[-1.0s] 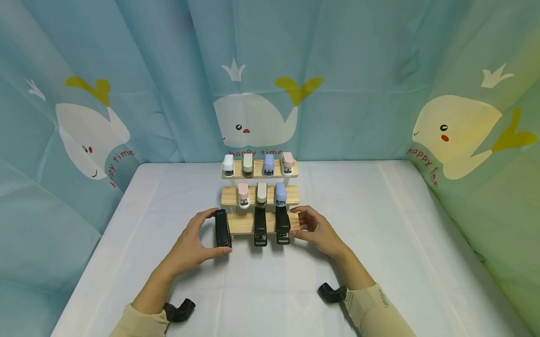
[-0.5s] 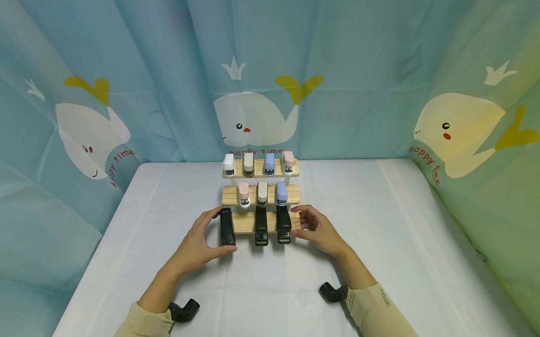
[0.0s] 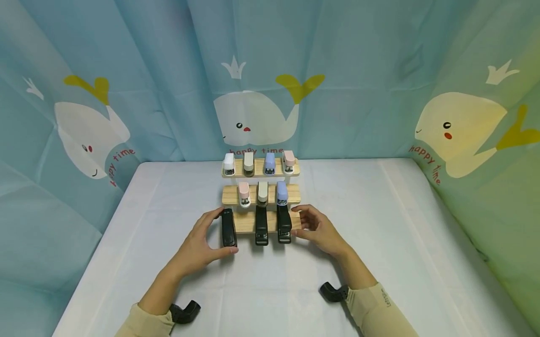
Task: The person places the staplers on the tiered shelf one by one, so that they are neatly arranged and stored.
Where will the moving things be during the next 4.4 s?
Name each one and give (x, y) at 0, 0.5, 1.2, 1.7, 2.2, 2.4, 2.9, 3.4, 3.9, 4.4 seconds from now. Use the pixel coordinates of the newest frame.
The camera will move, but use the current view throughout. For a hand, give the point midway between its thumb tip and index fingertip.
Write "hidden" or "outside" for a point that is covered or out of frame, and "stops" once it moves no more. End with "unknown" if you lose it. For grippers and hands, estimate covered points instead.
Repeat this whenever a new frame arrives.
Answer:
black stapler: (229, 227) (232, 226) (238, 225) stops

